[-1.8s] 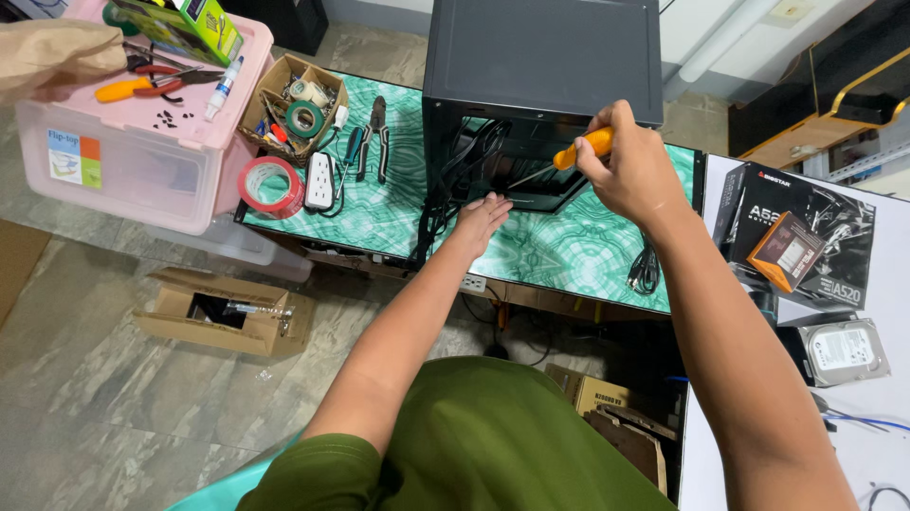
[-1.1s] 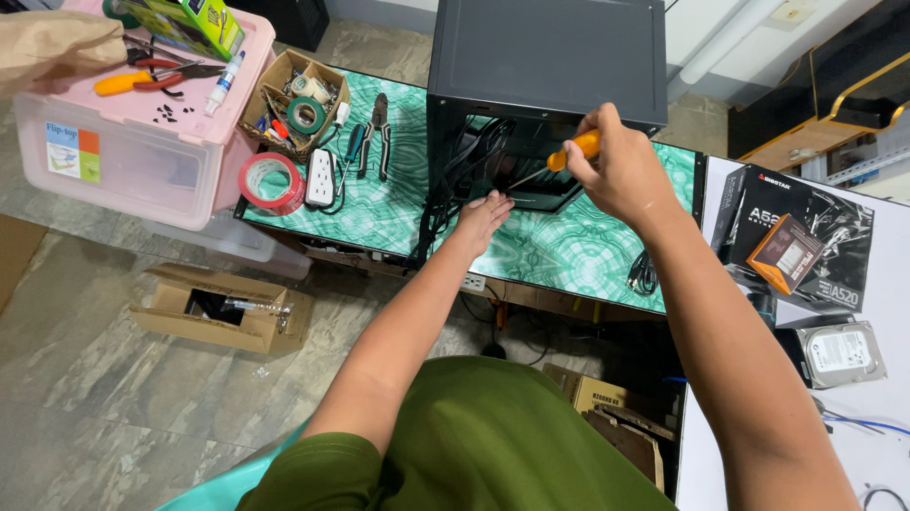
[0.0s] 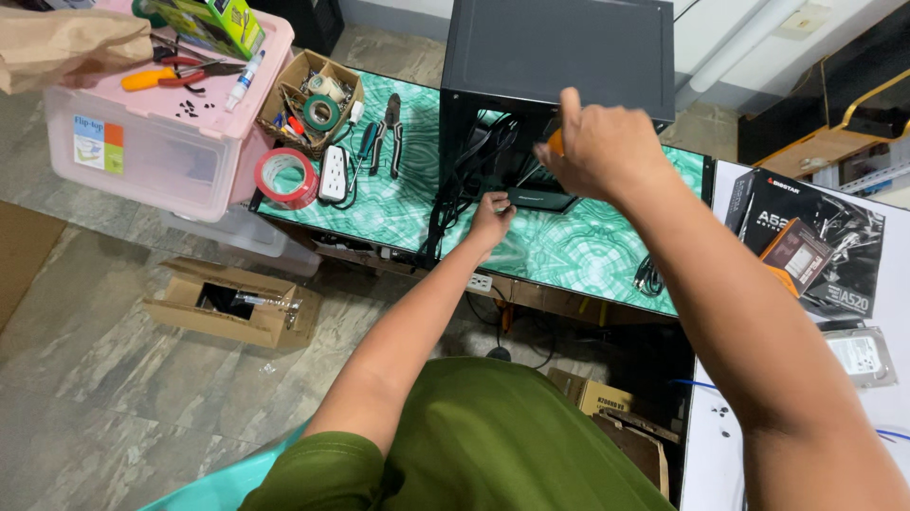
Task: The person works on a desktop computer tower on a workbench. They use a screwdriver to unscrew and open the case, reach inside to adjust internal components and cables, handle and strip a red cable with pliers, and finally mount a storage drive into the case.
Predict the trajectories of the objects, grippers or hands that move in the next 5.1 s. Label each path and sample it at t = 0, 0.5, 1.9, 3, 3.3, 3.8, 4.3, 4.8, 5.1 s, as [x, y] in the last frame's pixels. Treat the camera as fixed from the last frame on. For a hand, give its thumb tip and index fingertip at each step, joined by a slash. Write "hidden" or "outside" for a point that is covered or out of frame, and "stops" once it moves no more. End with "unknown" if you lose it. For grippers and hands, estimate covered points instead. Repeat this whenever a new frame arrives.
orange-handled screwdriver: [549, 153] [543, 161] [547, 150] [565, 203] [449, 182] [382, 95] [375, 125] stops
black computer tower case: [553, 89] [553, 89] [553, 89] [553, 89] [553, 89] [553, 89] [546, 94] [511, 91] [510, 92]
left hand: [524, 199]/[511, 183] [530, 198]/[508, 173] [527, 211]/[508, 176] [526, 224]/[515, 189] [437, 181]/[470, 216] [403, 77]/[426, 100] [412, 157]/[395, 135] [399, 167]/[399, 144] [405, 159]/[403, 145]
right hand: [539, 151]/[579, 121] [540, 137]/[585, 141] [543, 151]/[582, 120] [562, 170]/[594, 150] [437, 145]/[460, 111] [382, 30]/outside [530, 78]/[578, 21] [503, 140]/[523, 67] [507, 169]/[513, 95]

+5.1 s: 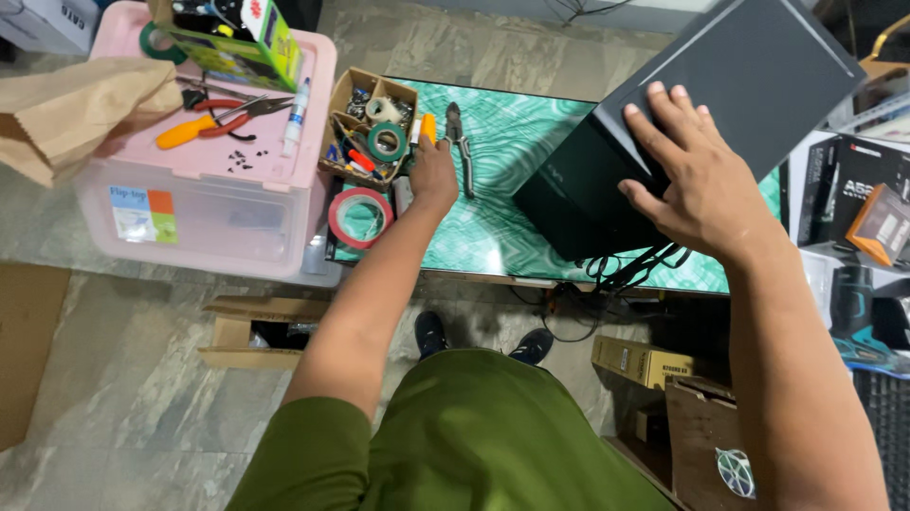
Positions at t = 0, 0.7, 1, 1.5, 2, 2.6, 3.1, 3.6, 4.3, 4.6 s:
black computer tower case: [682, 131] [688, 141] [667, 149] [643, 136] [633, 144] [646, 134] [646, 117] [659, 102] [688, 104] [683, 105]
bundle of black case cables: [633, 264] [633, 264] [633, 264] [694, 278] [700, 267] [706, 265] [680, 253] [636, 214] [644, 208] [652, 207]
left hand: [447, 160]/[442, 144] [546, 211]/[532, 169] [553, 203]/[522, 150] [618, 205]/[527, 136] [606, 178]/[511, 115] [612, 179]/[516, 116] [581, 121]/[505, 39] [595, 16]/outside [587, 22]/outside [584, 24]/outside
right hand: [623, 187]/[629, 108] [666, 173]/[701, 131] [758, 211]/[756, 202] [576, 253]/[569, 263] [569, 255]/[563, 254] [590, 240]/[589, 237] [570, 228]/[563, 215] [532, 195]/[533, 191] [530, 184]/[534, 191] [532, 204]/[526, 191]

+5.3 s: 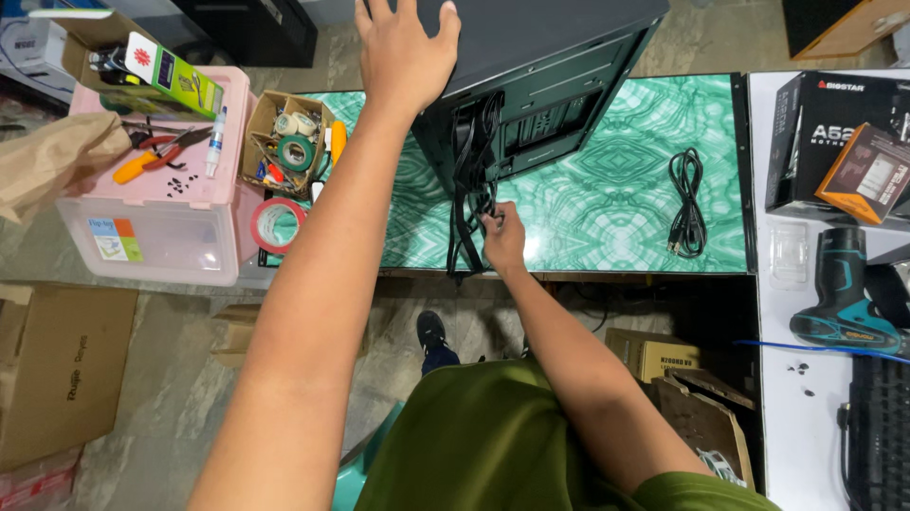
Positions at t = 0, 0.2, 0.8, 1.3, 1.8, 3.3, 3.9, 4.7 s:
black computer tower case: [532, 74] [530, 74] [536, 72] [535, 73] [533, 72] [535, 66] [567, 87] [604, 96]
bundle of black case cables: [472, 185] [471, 184] [472, 187] [473, 187] [471, 188] [508, 193] hidden hidden
left hand: [452, 10]/outside [451, 10]/outside [454, 15]/outside [453, 16]/outside [452, 17]/outside outside [512, 86]/[482, 116] [501, 54]/[497, 28]
right hand: [478, 207]/[486, 200] [478, 207]/[480, 194] [485, 187]/[479, 180] [477, 180]/[489, 167] [474, 180]/[488, 173] [587, 189]/[575, 169] [597, 193]/[638, 161] [689, 156]/[675, 161]

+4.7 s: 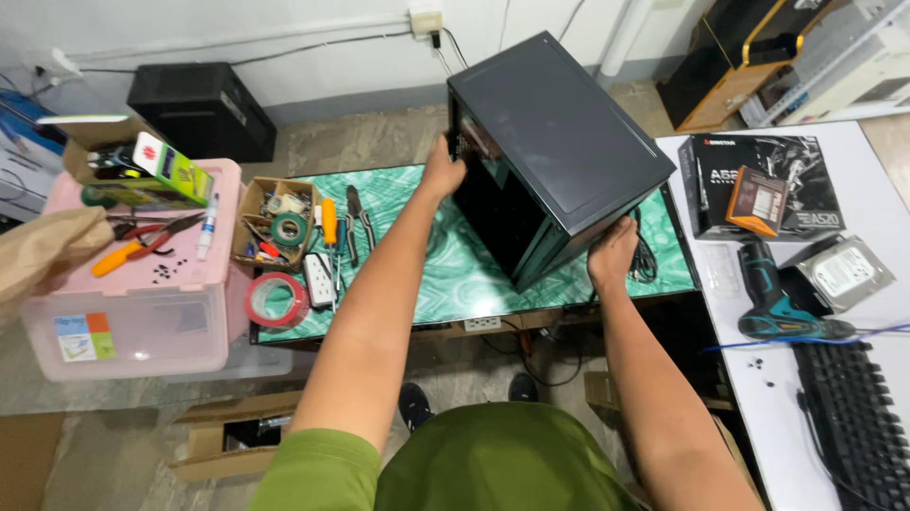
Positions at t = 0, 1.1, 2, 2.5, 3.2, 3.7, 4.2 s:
black computer tower case: [552, 159] [510, 232] [526, 213] [506, 200] [522, 207] stops
left hand: [464, 133]/[457, 114] [440, 183]/[433, 188] [460, 227]/[439, 196] [439, 213]/[421, 176] [476, 255]/[488, 213] [482, 262]/[497, 226] [488, 265]/[502, 230]
right hand: [628, 198]/[616, 205] [552, 192]/[542, 202] [589, 212]/[585, 211] [551, 245]/[548, 241] [574, 291]/[569, 275] [595, 329]/[596, 329] [591, 326]/[600, 325]

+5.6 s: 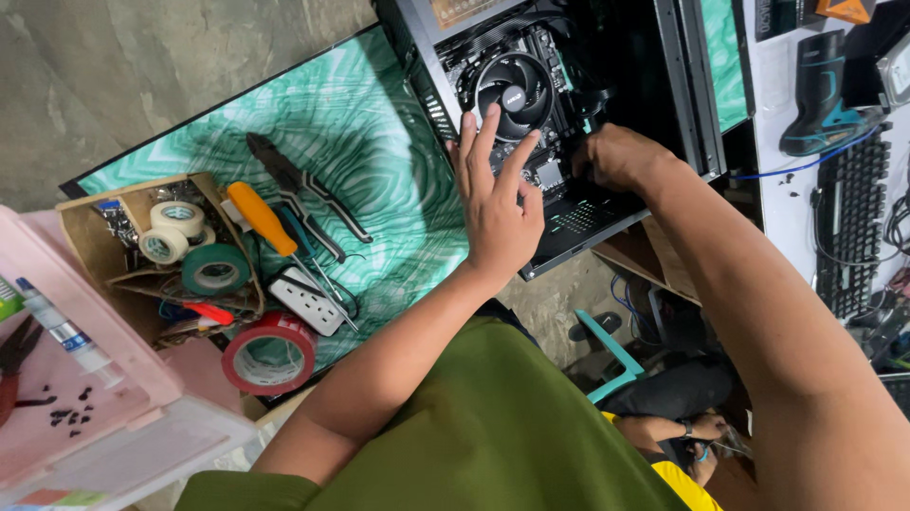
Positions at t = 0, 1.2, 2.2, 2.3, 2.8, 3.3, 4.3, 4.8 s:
black computer tower case: [555, 97] [556, 90] [557, 93] [558, 93] [559, 96] [558, 95] [559, 95] [560, 117]
left hand: [517, 179]/[536, 133] [519, 179]/[538, 133] [524, 179]/[546, 135] [526, 180]/[547, 135] [529, 183]/[551, 139] [530, 183]/[552, 140] [528, 183]/[552, 145] [586, 286]/[581, 255]
right hand: [599, 175]/[574, 172] [593, 180]/[579, 158] [598, 177]/[596, 168] [595, 180]/[594, 172] [585, 183]/[595, 178] [587, 188]/[590, 178] [594, 177]/[602, 171] [619, 159]/[624, 156]

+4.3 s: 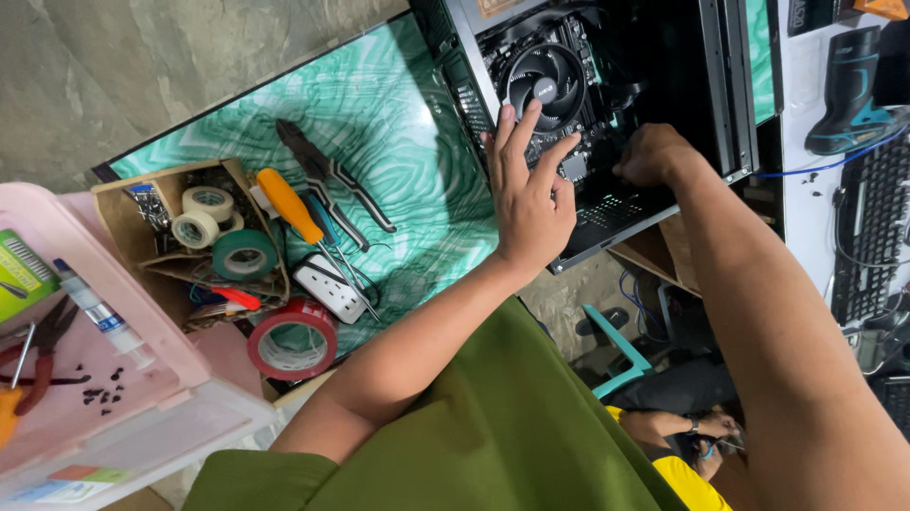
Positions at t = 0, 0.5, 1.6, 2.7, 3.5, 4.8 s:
black computer tower case: [584, 88] [582, 110] [615, 108] [504, 146] [479, 136] [505, 128]
left hand: [551, 176]/[577, 139] [604, 281]/[600, 250] outside [455, 116]/[443, 107] [541, 81]/[531, 88] [543, 77]/[541, 57]
right hand: [612, 172]/[620, 166] [638, 154]/[643, 151] [671, 131]/[671, 125] [544, 117]/[550, 101] [553, 134]/[560, 107] [648, 149]/[639, 147]

